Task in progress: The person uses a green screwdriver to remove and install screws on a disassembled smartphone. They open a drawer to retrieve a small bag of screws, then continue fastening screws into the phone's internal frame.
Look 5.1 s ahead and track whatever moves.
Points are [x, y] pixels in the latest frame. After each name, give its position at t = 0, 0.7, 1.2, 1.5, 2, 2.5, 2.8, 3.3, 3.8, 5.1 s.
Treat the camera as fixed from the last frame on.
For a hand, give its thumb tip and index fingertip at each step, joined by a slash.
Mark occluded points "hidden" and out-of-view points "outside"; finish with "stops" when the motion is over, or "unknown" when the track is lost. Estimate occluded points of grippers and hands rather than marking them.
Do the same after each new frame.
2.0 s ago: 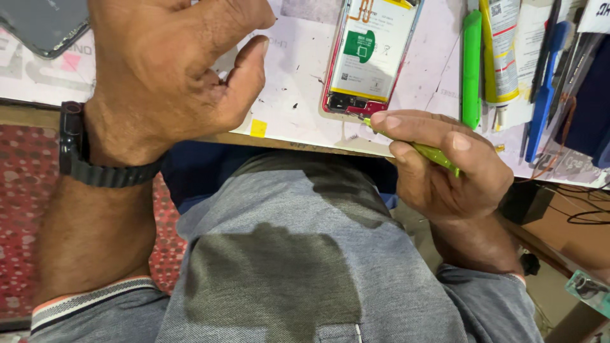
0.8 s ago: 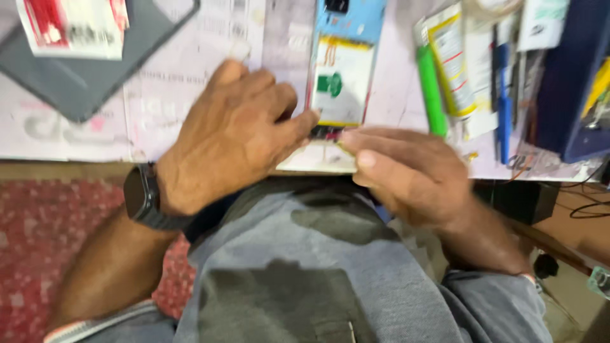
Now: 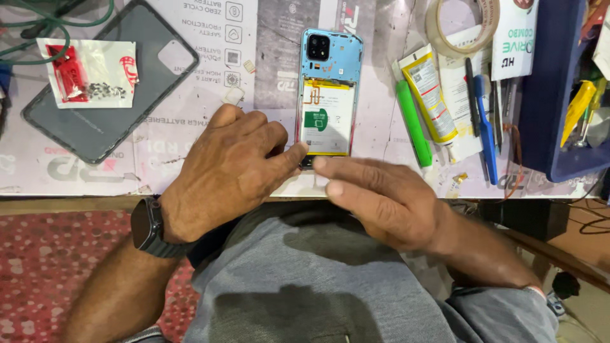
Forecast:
green precision screwdriver: hidden hidden [315, 91] [282, 100] [286, 110] [350, 104] [344, 104] [347, 108] [338, 109] [379, 37]
tiny phone screw: hidden hidden hidden hidden [235, 123] [265, 134] [261, 132] [264, 131] [261, 132] hidden
left hand: [293, 168]/[302, 148] [283, 165]/[300, 148] [174, 129]/[136, 102] [152, 131]/[100, 111] [176, 121]/[130, 99] [265, 138]/[250, 116] [271, 138]/[258, 128] [271, 135]/[258, 133] [272, 135]/[257, 136] [295, 170]/[299, 135]
right hand: [344, 199]/[335, 186] [339, 195]/[337, 184] [312, 95]/[333, 41] [283, 103]/[286, 55] [284, 117]/[287, 70] [344, 98]/[395, 32] [338, 101]/[382, 39] [341, 101]/[386, 43] [329, 106]/[363, 57] [365, 44]/outside

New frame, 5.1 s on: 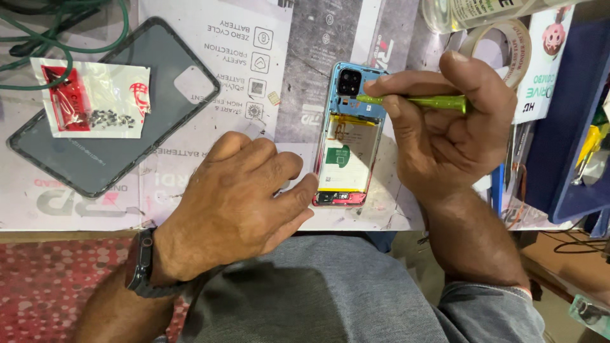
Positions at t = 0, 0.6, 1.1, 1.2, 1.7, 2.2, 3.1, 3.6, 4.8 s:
green precision screwdriver: [412, 101] [405, 99] [374, 107] [375, 103] [377, 108] [373, 107] [383, 105] [388, 101] [421, 145]
left hand: [305, 216]/[312, 182] [308, 218]/[310, 182] [303, 214]/[314, 187] [303, 217]/[314, 189] [301, 227]/[310, 202] [298, 229]/[307, 203] [297, 230]/[311, 198] [298, 214]/[308, 190] [299, 188]/[284, 162]
right hand: [392, 99]/[455, 57] [387, 97]/[445, 57] [364, 101]/[397, 65] [368, 101]/[396, 67] [365, 101]/[399, 62] [364, 100]/[394, 70] [371, 100]/[408, 64] [377, 103]/[421, 55] [436, 140]/[495, 83]

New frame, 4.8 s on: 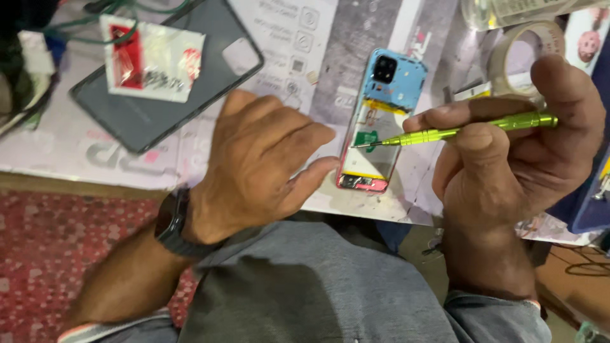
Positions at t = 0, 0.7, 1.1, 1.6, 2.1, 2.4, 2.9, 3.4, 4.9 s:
green precision screwdriver: [462, 132] [433, 150] [430, 161] [449, 148] [448, 153] [431, 160] [432, 159] [430, 168] [432, 147]
tiny phone screw: [353, 147] [336, 160] [334, 162] [332, 163] [331, 164] [330, 165] [329, 165] [329, 164] hidden
left hand: [336, 164]/[327, 135] [337, 169]/[332, 159] [337, 165]/[331, 157] [335, 163]/[324, 160] [331, 164]/[316, 163] [336, 174]/[320, 164] [337, 175]/[321, 165] [339, 172]/[321, 162] [315, 137]/[302, 141]
right hand: [480, 128]/[549, 74] [448, 145]/[510, 97] [443, 154]/[513, 118] [465, 149]/[540, 106] [464, 146]/[535, 104] [450, 152]/[513, 112] [442, 149]/[504, 112] [435, 160]/[512, 120] [445, 142]/[521, 106]

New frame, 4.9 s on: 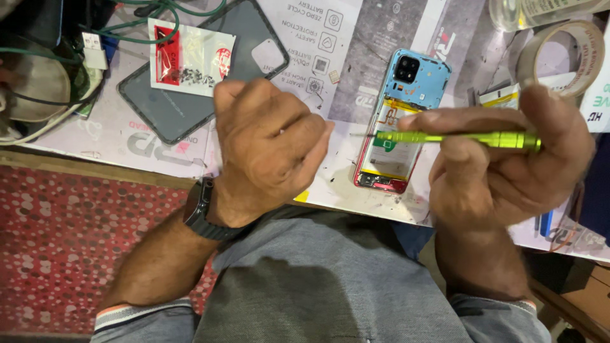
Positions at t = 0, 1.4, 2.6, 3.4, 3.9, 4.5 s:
green precision screwdriver: [450, 138] [389, 129] [405, 128] [408, 135] [407, 134] [517, 118]
left hand: [333, 128]/[320, 130] [305, 125]/[309, 106] [320, 137]/[318, 119] [327, 137]/[318, 129] [324, 139]/[318, 132] [326, 143]/[314, 120]
right hand: [464, 134]/[543, 94] [389, 122]/[431, 88] [408, 126]/[457, 89] [419, 134]/[470, 91] [413, 132]/[465, 88] [509, 118]/outside

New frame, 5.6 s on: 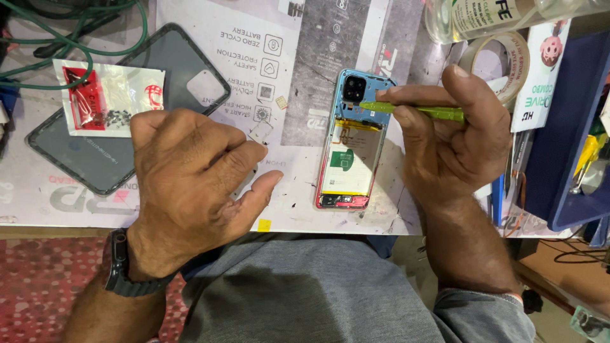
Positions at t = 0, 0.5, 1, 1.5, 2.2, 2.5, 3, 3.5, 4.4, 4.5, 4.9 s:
green precision screwdriver: [412, 111] [412, 113] [395, 82] [383, 117] [378, 89] [373, 91] [373, 88] [374, 84] [423, 68] [394, 94] [307, 132]
left hand: [275, 174]/[261, 152] [278, 177]/[263, 156] [318, 186]/[327, 153] [334, 208]/[339, 170] [312, 202]/[323, 166] [308, 201]/[318, 165] [310, 198]/[317, 165] [307, 198]/[316, 164] [253, 168]/[234, 147] [192, 150]/[146, 137] [164, 148]/[109, 138]
right hand: [401, 109]/[462, 74] [399, 110]/[458, 76] [376, 92]/[412, 42] [365, 110]/[401, 73] [359, 97]/[391, 54] [362, 93]/[389, 51] [367, 83]/[389, 51] [363, 78]/[396, 40] [404, 56]/[446, 19] [382, 94]/[422, 54] [305, 129]/[322, 87]

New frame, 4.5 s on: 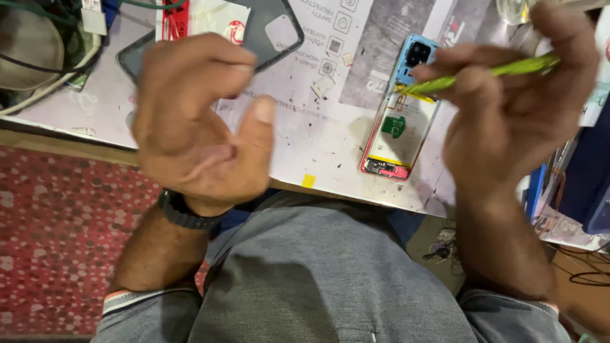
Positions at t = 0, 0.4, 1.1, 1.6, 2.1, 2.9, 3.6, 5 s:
green precision screwdriver: [477, 76] [391, 100] [397, 110] [388, 110] [438, 110] [436, 113] [437, 122] [456, 126]
tiny phone screw: hidden hidden hidden hidden [340, 130] [338, 128] [339, 135] [353, 132]
left hand: [278, 101]/[250, 77] [253, 95]/[216, 73] [268, 94]/[228, 72] [292, 112]/[288, 89] [335, 143]/[332, 120] [338, 134]/[328, 125] [349, 146]/[332, 132] [356, 152]/[332, 119]
right hand: [462, 76]/[520, 37] [383, 100]/[427, 52] [389, 102]/[431, 59] [377, 106]/[415, 64] [444, 97]/[493, 49] [443, 111]/[496, 63] [441, 119]/[498, 71] [467, 121]/[538, 73]

